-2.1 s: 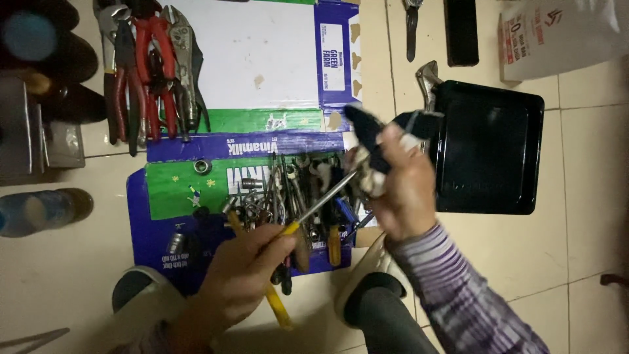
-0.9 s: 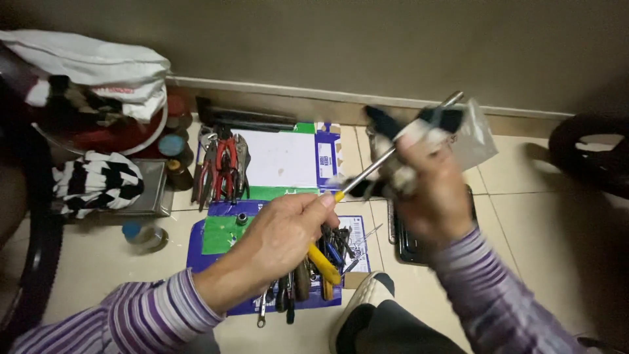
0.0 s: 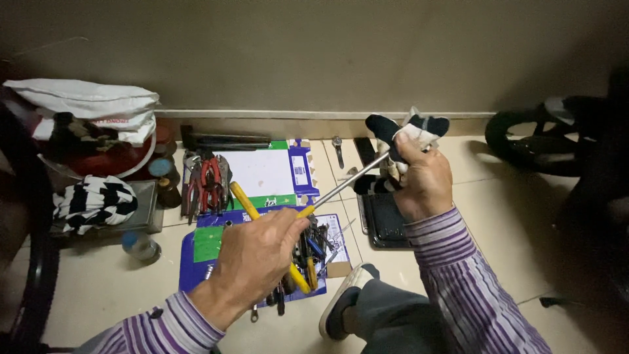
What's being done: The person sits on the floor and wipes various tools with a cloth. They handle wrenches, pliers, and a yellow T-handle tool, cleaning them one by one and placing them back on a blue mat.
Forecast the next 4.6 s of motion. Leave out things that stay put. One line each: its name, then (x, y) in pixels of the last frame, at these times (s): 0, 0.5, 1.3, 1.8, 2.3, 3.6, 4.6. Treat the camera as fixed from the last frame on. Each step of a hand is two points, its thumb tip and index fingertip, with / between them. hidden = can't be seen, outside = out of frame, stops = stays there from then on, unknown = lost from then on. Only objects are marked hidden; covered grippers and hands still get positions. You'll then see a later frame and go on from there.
yellow T-handle socket wrench: (337, 190) (343, 200) (343, 172) (334, 192) (341, 194) (343, 170) (335, 165)
black and white striped cloth: (403, 141) (413, 151) (337, 179) (406, 149) (401, 146) (334, 176) (314, 181)
left hand: (306, 225)/(296, 235) (292, 233)/(297, 257) (302, 204)/(312, 225) (302, 218)/(296, 217) (304, 218)/(311, 238) (299, 213)/(300, 234) (294, 199)/(305, 223)
right hand: (397, 136)/(401, 134) (412, 143)/(403, 142) (333, 169)/(334, 168) (410, 136)/(406, 141) (412, 130)/(398, 133) (338, 164)/(324, 168) (307, 179)/(309, 172)

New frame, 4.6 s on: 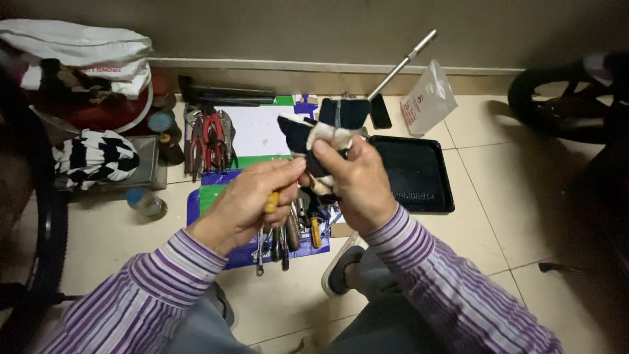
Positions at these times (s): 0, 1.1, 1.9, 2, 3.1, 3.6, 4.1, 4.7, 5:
yellow T-handle socket wrench: (349, 120) (351, 145) (316, 128) (280, 103) (264, 176) (261, 181) (243, 178) (265, 191) (256, 186)
black and white striped cloth: (324, 138) (409, 106) (369, 116) (365, 129) (356, 149) (341, 178) (369, 140) (344, 152) (377, 119)
left hand: (301, 156)/(312, 183) (308, 170)/(315, 196) (314, 176)/(320, 183) (297, 154)/(306, 166) (301, 167)/(304, 174) (293, 165)/(300, 173) (286, 164)/(292, 173) (306, 189)/(311, 196) (297, 181)/(298, 185)
right hand: (317, 135)/(319, 127) (417, 89)/(409, 91) (367, 110)/(365, 114) (356, 142)/(354, 146) (332, 174)/(355, 146) (350, 156)/(344, 143) (361, 131)/(379, 121) (347, 147)/(342, 136) (368, 130)/(382, 116)

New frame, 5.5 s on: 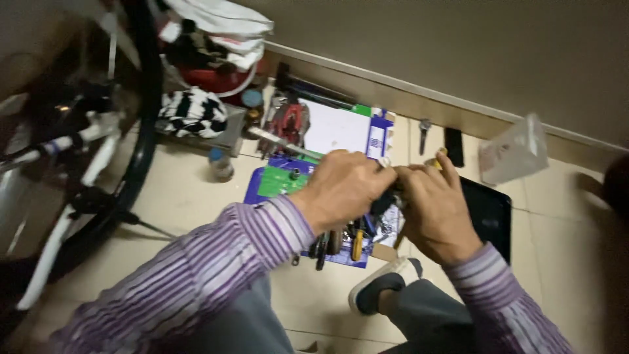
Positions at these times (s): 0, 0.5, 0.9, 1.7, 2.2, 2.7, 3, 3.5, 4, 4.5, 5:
yellow T-handle socket wrench: (334, 165) (333, 165) (331, 156) (399, 173) (406, 171) (397, 175) (386, 153) (388, 168) (392, 161) (378, 160) (367, 159)
black and white striped cloth: (388, 200) (383, 200) (531, 161) (462, 170) (470, 167) (474, 164) (502, 167) (468, 175) (481, 164) (486, 170) (478, 202)
left hand: (376, 182)/(387, 175) (370, 186)/(369, 188) (372, 156)/(369, 160) (431, 166)/(425, 173) (437, 163)/(425, 168) (430, 157)/(423, 173) (414, 140)/(401, 148) (414, 171)/(406, 170) (420, 160)/(410, 164) (410, 158)/(401, 163) (402, 153)/(400, 166)
right hand: (404, 197)/(394, 169) (396, 204)/(389, 181) (530, 148)/(528, 143) (476, 131)/(461, 136) (476, 129)/(469, 130) (466, 133)/(457, 151) (552, 124)/(503, 134) (462, 182)/(467, 150) (474, 182)/(494, 146) (474, 172)/(484, 162) (471, 183)/(467, 162)

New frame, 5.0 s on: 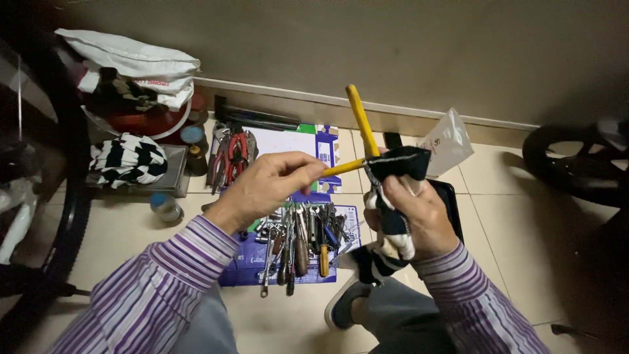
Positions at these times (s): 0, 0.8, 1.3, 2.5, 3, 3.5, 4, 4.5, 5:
yellow T-handle socket wrench: (293, 181) (286, 171) (289, 187) (307, 201) (298, 189) (278, 181) (291, 196) (281, 183) (276, 184)
black and white striped cloth: (393, 202) (389, 193) (391, 182) (361, 191) (339, 188) (331, 184) (338, 192) (329, 173) (344, 207)
left hand: (321, 170)/(325, 182) (322, 163)/(316, 156) (331, 181)/(327, 171) (368, 170)/(354, 175) (323, 140)/(323, 150) (293, 120)/(295, 126) (340, 165)/(330, 167) (326, 147)/(319, 148) (329, 149)/(309, 158)
right hand: (384, 187)/(378, 168) (413, 145)/(391, 165) (389, 157)/(375, 165) (366, 152)/(330, 173) (341, 211)/(333, 190) (335, 208)/(332, 190) (341, 213)/(343, 176) (361, 195)/(349, 193) (372, 189)/(377, 178)

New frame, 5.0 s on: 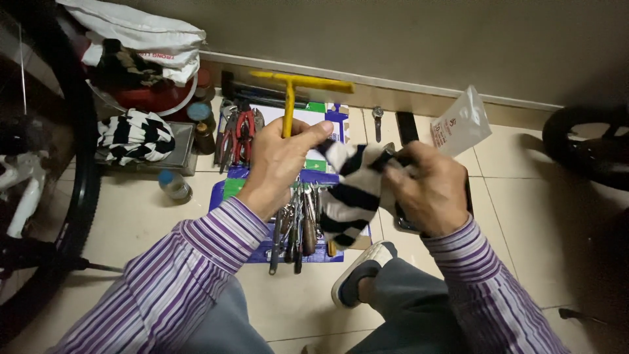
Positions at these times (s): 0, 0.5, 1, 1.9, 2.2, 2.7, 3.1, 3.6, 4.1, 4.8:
yellow T-handle socket wrench: (283, 162) (319, 190) (316, 183) (314, 195) (308, 191) (287, 184) (303, 169) (298, 172) (306, 168) (298, 168)
black and white striped cloth: (354, 187) (384, 203) (362, 179) (369, 186) (346, 181) (360, 188) (369, 162) (382, 190) (379, 159) (384, 193)
left hand: (339, 125)/(318, 134) (378, 199)/(374, 153) (371, 158)/(353, 159) (370, 182)/(360, 178) (358, 156)/(345, 163) (328, 138)/(324, 151) (342, 159)/(345, 161) (353, 158)/(354, 161) (357, 153)/(359, 156) (347, 153)/(351, 155)
right hand: (385, 168)/(390, 157) (385, 163)/(373, 151) (402, 168)/(364, 155) (394, 154)/(401, 131) (351, 193)/(377, 134) (368, 171)/(372, 175) (368, 181)/(378, 159) (385, 153)/(373, 155) (378, 150)/(381, 160) (394, 167)/(371, 155)

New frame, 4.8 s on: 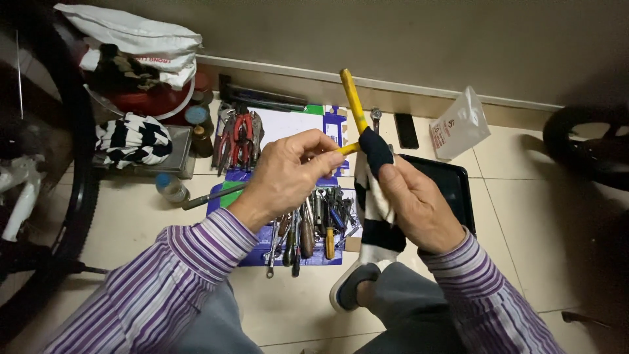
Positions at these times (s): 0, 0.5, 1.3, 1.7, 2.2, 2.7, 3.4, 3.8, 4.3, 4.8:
yellow T-handle socket wrench: (290, 170) (268, 168) (274, 177) (275, 177) (269, 177) (258, 148) (265, 163) (260, 161) (279, 171) (272, 159)
black and white striped cloth: (377, 195) (410, 149) (366, 191) (372, 191) (369, 190) (383, 156) (377, 175) (369, 160) (381, 170) (393, 147)
left hand: (339, 154)/(343, 156) (311, 147)/(314, 167) (331, 145)/(331, 172) (338, 143)/(337, 168) (337, 138)/(332, 164) (302, 113)/(299, 137) (308, 116)/(322, 146) (290, 104)/(307, 129) (325, 119)/(337, 136) (310, 120)/(320, 135)
right hand: (387, 168)/(364, 156) (418, 144)/(404, 136) (361, 155)/(351, 167) (361, 163)/(363, 162) (365, 171)/(368, 174) (397, 149)/(384, 146) (388, 132)/(371, 136) (381, 148)/(378, 112) (393, 139)/(377, 123) (405, 115)/(401, 101)

